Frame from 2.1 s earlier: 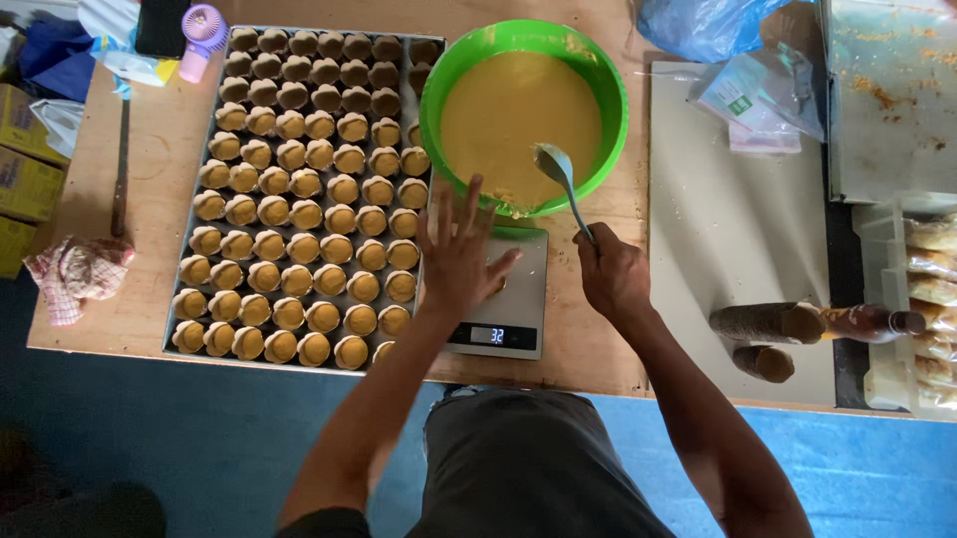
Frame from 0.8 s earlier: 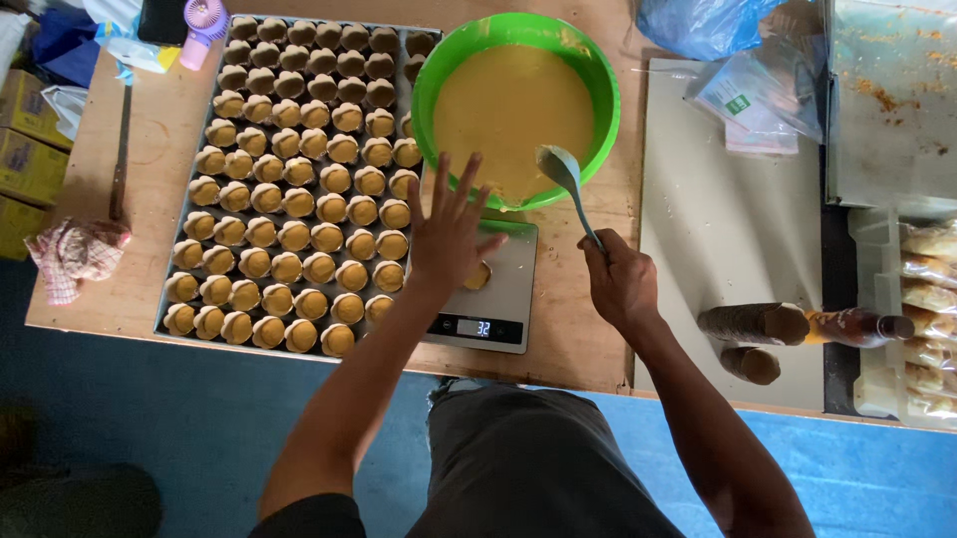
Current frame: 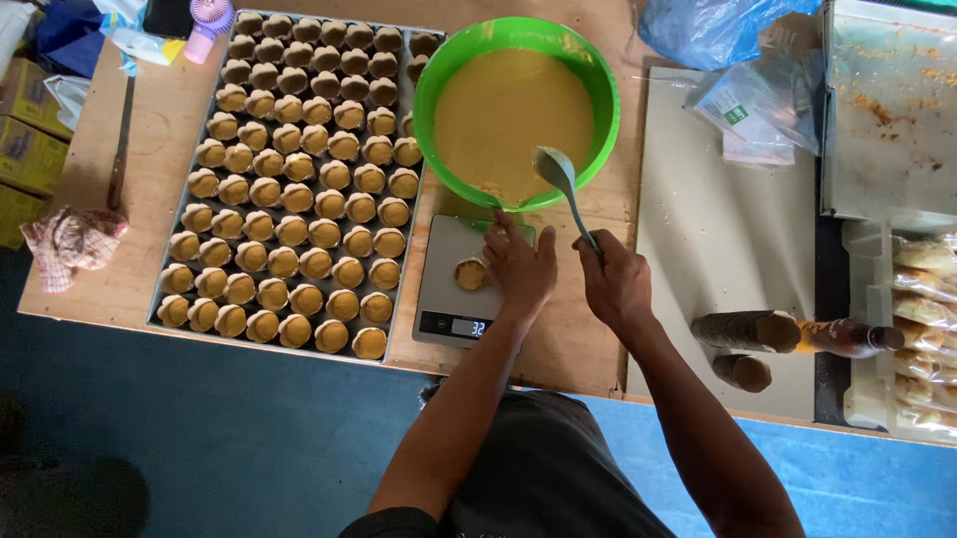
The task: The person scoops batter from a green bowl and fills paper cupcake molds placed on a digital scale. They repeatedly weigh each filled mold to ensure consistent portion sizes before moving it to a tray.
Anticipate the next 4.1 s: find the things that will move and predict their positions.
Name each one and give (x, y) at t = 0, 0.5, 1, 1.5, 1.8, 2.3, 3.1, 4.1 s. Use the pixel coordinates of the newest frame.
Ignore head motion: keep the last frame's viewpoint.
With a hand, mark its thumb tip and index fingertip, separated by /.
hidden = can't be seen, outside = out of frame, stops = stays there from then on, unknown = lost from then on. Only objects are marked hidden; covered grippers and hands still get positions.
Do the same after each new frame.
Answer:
blue-grey plastic ladle: (565, 182) (569, 174) (558, 171) (521, 161) (497, 180) (510, 209) (530, 92) (507, 114)
brown paper cupcake mold: (471, 275) (471, 275) (471, 275) (471, 275) (471, 275) (472, 274) (388, 82) (415, 95)
left hand: (549, 231)/(499, 211) (546, 235)/(520, 213) (459, 227)/(473, 185) (435, 263)/(421, 214) (460, 311)/(447, 238) (462, 291)/(458, 231) (393, 82)/(361, 24) (397, 51)/(387, 48)
right hand: (585, 242)/(578, 245) (588, 233)/(582, 237) (579, 228)/(576, 230) (543, 219)/(544, 224) (517, 232)/(523, 238) (527, 262)/(532, 267) (532, 146)/(522, 151) (516, 150)/(520, 159)

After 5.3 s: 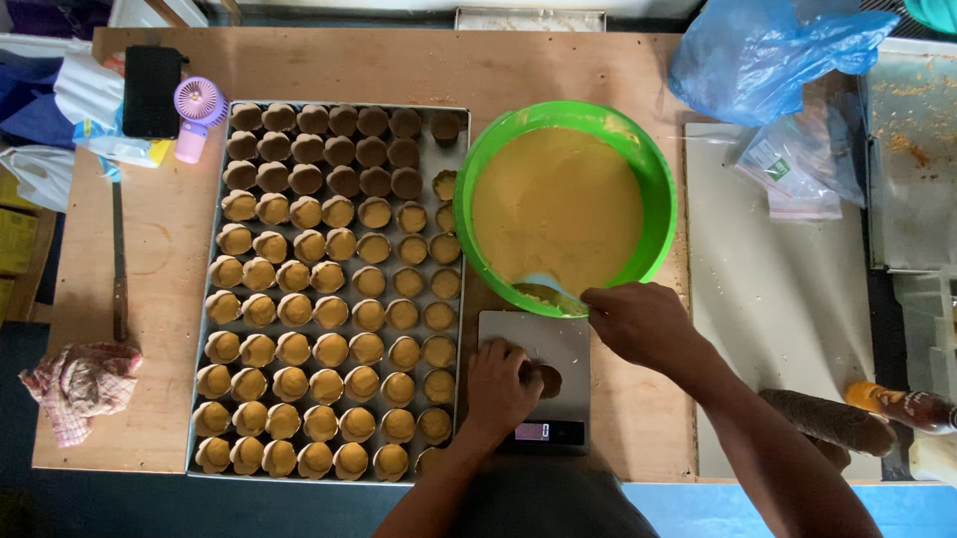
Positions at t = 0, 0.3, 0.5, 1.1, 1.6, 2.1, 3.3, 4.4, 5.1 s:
blue-grey plastic ladle: (558, 294) (567, 307) (569, 309) (570, 295) (626, 305) (619, 405) (588, 429) stops
left hand: (536, 377)/(525, 364) (518, 370)/(504, 362) (473, 386)/(461, 377) (404, 457)/(396, 447) (425, 468)/(416, 459) (423, 472)/(415, 465) (432, 472)/(427, 461) stops
right hand: (593, 308)/(590, 311) (604, 331)/(599, 329) (606, 318)/(597, 309) (621, 314)/(639, 326) (679, 345)/(693, 353) (679, 459)/(659, 445) (639, 478)/(625, 468) stops

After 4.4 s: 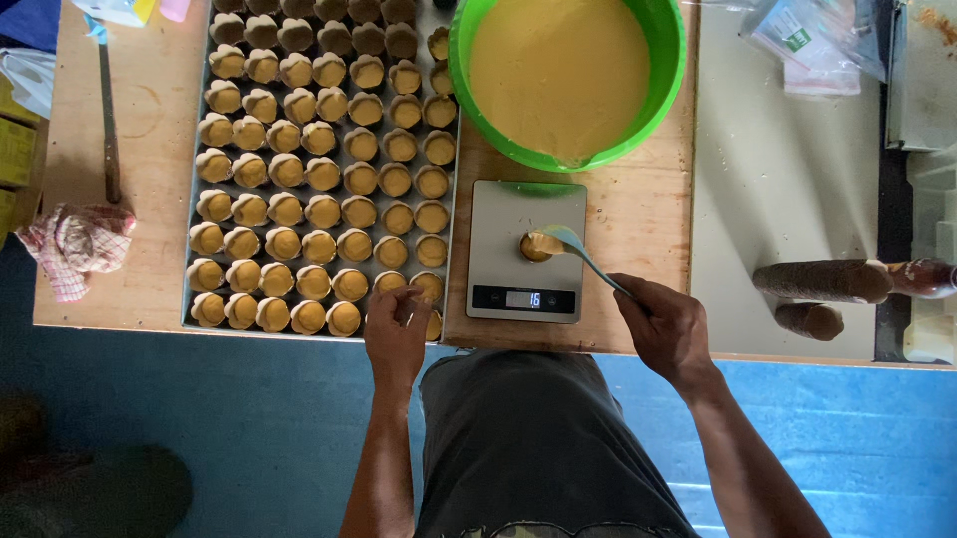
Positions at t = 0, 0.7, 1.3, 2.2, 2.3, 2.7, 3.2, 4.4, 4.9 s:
blue-grey plastic ladle: (576, 248) (574, 247) (577, 247) (591, 241) (591, 241) (590, 240) (582, 246) (568, 134) (580, 136)
right hand: (621, 290)/(609, 282) (620, 291)/(610, 281) (615, 287)/(605, 280) (630, 287)/(617, 275) (630, 287)/(618, 275) (629, 289)/(617, 275) (623, 289)/(611, 281) (600, 154)/(603, 156) (631, 161)/(618, 154)

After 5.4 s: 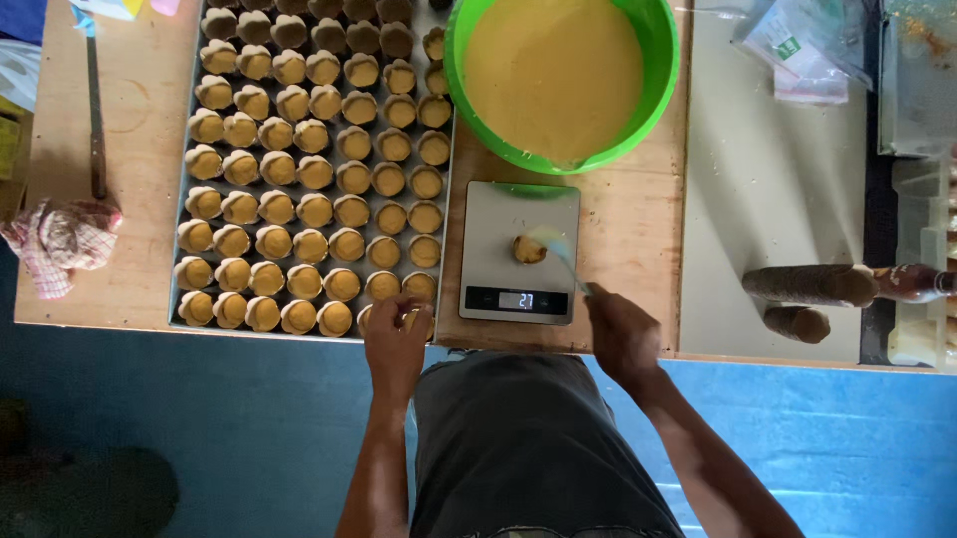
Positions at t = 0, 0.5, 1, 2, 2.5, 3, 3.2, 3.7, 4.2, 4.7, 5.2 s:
blue-grey plastic ladle: (564, 253) (560, 257) (553, 262) (561, 263) (570, 257) (578, 252) (623, 172) (576, 128) (583, 101) (591, 96) (593, 85)
brown paper cupcake mold: (529, 248) (529, 248) (529, 248) (529, 248) (529, 248) (529, 248) (529, 248) (529, 248) (507, 214) outside outside
left hand: (430, 305)/(419, 303) (425, 310)/(418, 304) (422, 312)/(414, 306) (424, 312)/(418, 305) (429, 314)/(420, 307) (434, 310)/(424, 305) (440, 303)/(431, 296) (541, 278)/(533, 214) (517, 236)/(505, 175) outside (456, 11)/outside
right hand: (588, 301)/(586, 288) (590, 303)/(587, 295) (584, 306)/(580, 297) (590, 312)/(585, 302) (599, 313)/(593, 302) (603, 305)/(598, 297) (645, 243)/(640, 248) (591, 184)/(595, 173) (604, 158)/(601, 150) (608, 152)/(613, 139) (609, 133)/(611, 123)

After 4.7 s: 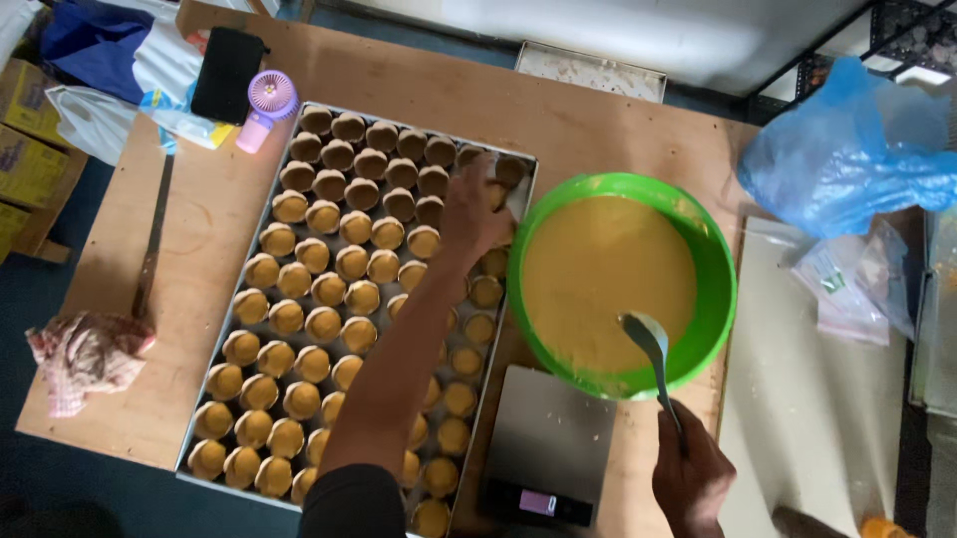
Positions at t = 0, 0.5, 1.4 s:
blue-grey plastic ladle: (655, 350) (657, 339) (637, 325)
brown paper cupcake mold: (492, 194) (514, 196) (516, 199)
left hand: (504, 208)/(490, 156) (526, 209)/(510, 162) (493, 153)/(483, 147)
right hand: (667, 417)/(673, 402) (670, 399)/(673, 386) (662, 390)/(664, 374)

